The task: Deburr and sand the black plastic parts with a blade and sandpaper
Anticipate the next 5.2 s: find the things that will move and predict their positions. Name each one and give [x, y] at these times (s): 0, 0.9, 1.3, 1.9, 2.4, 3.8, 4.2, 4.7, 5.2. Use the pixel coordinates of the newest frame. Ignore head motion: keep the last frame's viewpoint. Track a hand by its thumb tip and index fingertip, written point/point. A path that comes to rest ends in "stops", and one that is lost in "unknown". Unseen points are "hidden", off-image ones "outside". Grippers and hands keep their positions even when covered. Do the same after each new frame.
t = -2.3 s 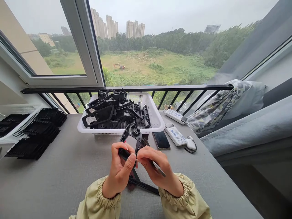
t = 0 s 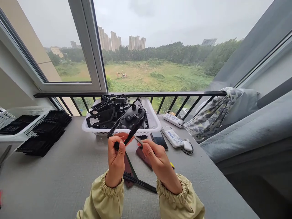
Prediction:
black plastic frame part: [130, 120] [127, 120] [128, 121] [129, 124] [131, 123] [137, 128] [139, 129] [134, 131] [127, 129]
flat blade tool with black and yellow handle: [153, 152] [153, 155] [154, 156] [152, 156] [148, 153] [157, 147] [156, 147] [151, 147] [154, 153]
left hand: [121, 142]/[121, 142] [121, 145]/[121, 143] [120, 143]/[118, 143] [120, 139]/[117, 144] [121, 140]/[120, 144] [125, 135]/[121, 139] [127, 138]/[111, 125] [126, 140]/[123, 137] [120, 139]/[126, 137]
right hand: [145, 143]/[137, 149] [136, 148]/[132, 147] [139, 147]/[133, 148] [137, 147]/[131, 151] [135, 146]/[129, 143] [159, 137]/[148, 134] [160, 137]/[148, 134] [151, 139]/[144, 136] [140, 146]/[138, 148]

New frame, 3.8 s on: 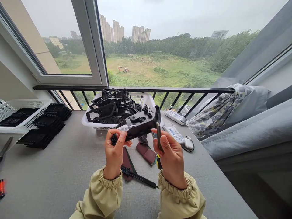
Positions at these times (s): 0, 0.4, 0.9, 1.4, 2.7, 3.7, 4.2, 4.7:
black plastic frame part: [138, 124] [140, 125] [135, 127] [128, 125] [130, 128] [122, 132] [117, 135] hidden
flat blade tool with black and yellow handle: [159, 145] [158, 144] [153, 145] [155, 150] [156, 141] [153, 140] [157, 153] [158, 152]
left hand: [125, 131]/[121, 135] [128, 135]/[111, 121] [126, 136]/[124, 133] [120, 136]/[126, 133] [124, 134]/[118, 128] [128, 138]/[127, 133] [127, 141]/[127, 136] unknown
right hand: [162, 134]/[150, 131] [163, 135]/[150, 131] [152, 137]/[145, 132] [141, 143]/[138, 145] [157, 134]/[149, 131] [151, 138]/[144, 133] [140, 146]/[135, 144] [143, 145]/[137, 143]

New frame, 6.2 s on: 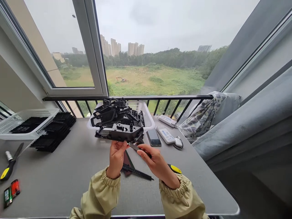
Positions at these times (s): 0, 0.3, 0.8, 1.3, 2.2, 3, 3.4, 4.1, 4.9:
black plastic frame part: [120, 133] [118, 150] [112, 180] [110, 214] [113, 168] [114, 174] [117, 169] [115, 169] [108, 171]
flat blade tool with black and yellow handle: [151, 156] [157, 179] outside outside [132, 199] [158, 204] [150, 193] [134, 205] [137, 210]
left hand: [126, 141]/[123, 139] [125, 163]/[124, 157] [119, 204]/[116, 182] outside/[112, 207] [116, 181]/[117, 173] [134, 184]/[131, 178] [128, 180]/[125, 174] [119, 181]/[117, 171] [122, 187]/[116, 172]
right hand: [138, 149]/[135, 149] [139, 169]/[136, 167] [137, 217]/[134, 207] outside [129, 196]/[124, 181] [145, 193]/[140, 183] [146, 189]/[139, 178] [132, 201]/[123, 180] [133, 195]/[131, 202]

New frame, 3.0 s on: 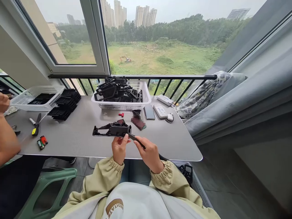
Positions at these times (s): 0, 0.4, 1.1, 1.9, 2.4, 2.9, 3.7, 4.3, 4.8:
black plastic frame part: [114, 130] [116, 127] [115, 127] [109, 127] [111, 127] [121, 128] [120, 127] [108, 128] [106, 128]
flat blade tool with black and yellow handle: [143, 147] [139, 141] [127, 146] [129, 148] [129, 149] [139, 145] [133, 142] [137, 144] [137, 144]
left hand: [128, 135]/[126, 133] [124, 132]/[122, 131] [118, 133]/[116, 129] [119, 135]/[116, 129] [118, 134]/[116, 130] [120, 132]/[121, 131] [123, 132]/[122, 132] [122, 134]/[125, 134] [121, 134]/[123, 134]
right hand: [135, 140]/[133, 137] [136, 138]/[132, 134] [126, 142]/[121, 135] [126, 139]/[125, 146] [128, 140]/[125, 146] [138, 135]/[133, 131] [133, 138]/[129, 136] [130, 139]/[129, 138] [130, 138]/[128, 138]

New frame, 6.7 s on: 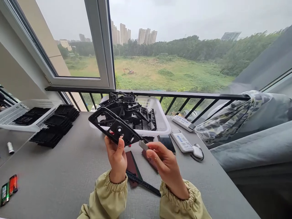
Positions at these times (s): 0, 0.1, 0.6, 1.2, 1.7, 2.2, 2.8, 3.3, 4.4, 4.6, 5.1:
black plastic frame part: [116, 127] [117, 127] [118, 128] [121, 128] [119, 129] [117, 129] [119, 130] [123, 130] [103, 132] stops
flat blade tool with black and yellow handle: [154, 155] [155, 156] [158, 153] [157, 152] [158, 153] [161, 151] [160, 149] [159, 151] [141, 155] [144, 156] [152, 162]
long black plastic caliper: [144, 184] [144, 184] [144, 184] [144, 184] [144, 184] [144, 184] [144, 184] [144, 184] [144, 184] [144, 184] [134, 177]
left hand: [121, 138]/[114, 133] [122, 138]/[116, 134] [124, 139]/[117, 136] [129, 137]/[120, 135] [128, 135]/[119, 133] [129, 136]/[118, 138] [131, 137]/[118, 137] [129, 134]/[120, 132] [105, 135]/[100, 132] stops
right hand: [147, 148]/[145, 147] [141, 151]/[139, 151] [142, 148]/[141, 147] [147, 146]/[144, 137] [143, 148]/[138, 142] [145, 144]/[143, 142] [147, 141]/[145, 140] [145, 143]/[140, 142] [133, 149]/[134, 155] [136, 150]/[135, 151] [129, 155]/[129, 151]

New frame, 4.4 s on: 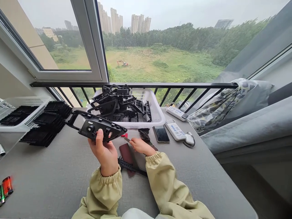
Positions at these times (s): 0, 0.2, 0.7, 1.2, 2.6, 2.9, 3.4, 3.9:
black plastic frame part: [98, 127] [97, 127] [96, 128] [95, 126] [124, 123] [140, 142] [127, 139] [128, 141]
flat blade tool with black and yellow handle: [137, 147] [140, 148] [148, 152] [148, 152] [148, 152] [148, 152] hidden hidden
reddish-brown sandpaper sheet: [128, 158] [128, 158] [125, 158] [129, 151] hidden hidden hidden hidden
left hand: [100, 129]/[94, 128] [100, 130]/[94, 127] [98, 130]/[93, 128] [100, 129]/[94, 129] [131, 130]/[124, 126] [138, 141]/[134, 139] [130, 132]/[121, 125] [130, 134]/[129, 130]
right hand: [130, 141]/[131, 146] [132, 142]/[132, 143] [126, 148]/[126, 144] [129, 138]/[130, 140] [153, 128]/[138, 133] [163, 126]/[156, 128] [138, 135]/[135, 134] [142, 137]/[138, 139]

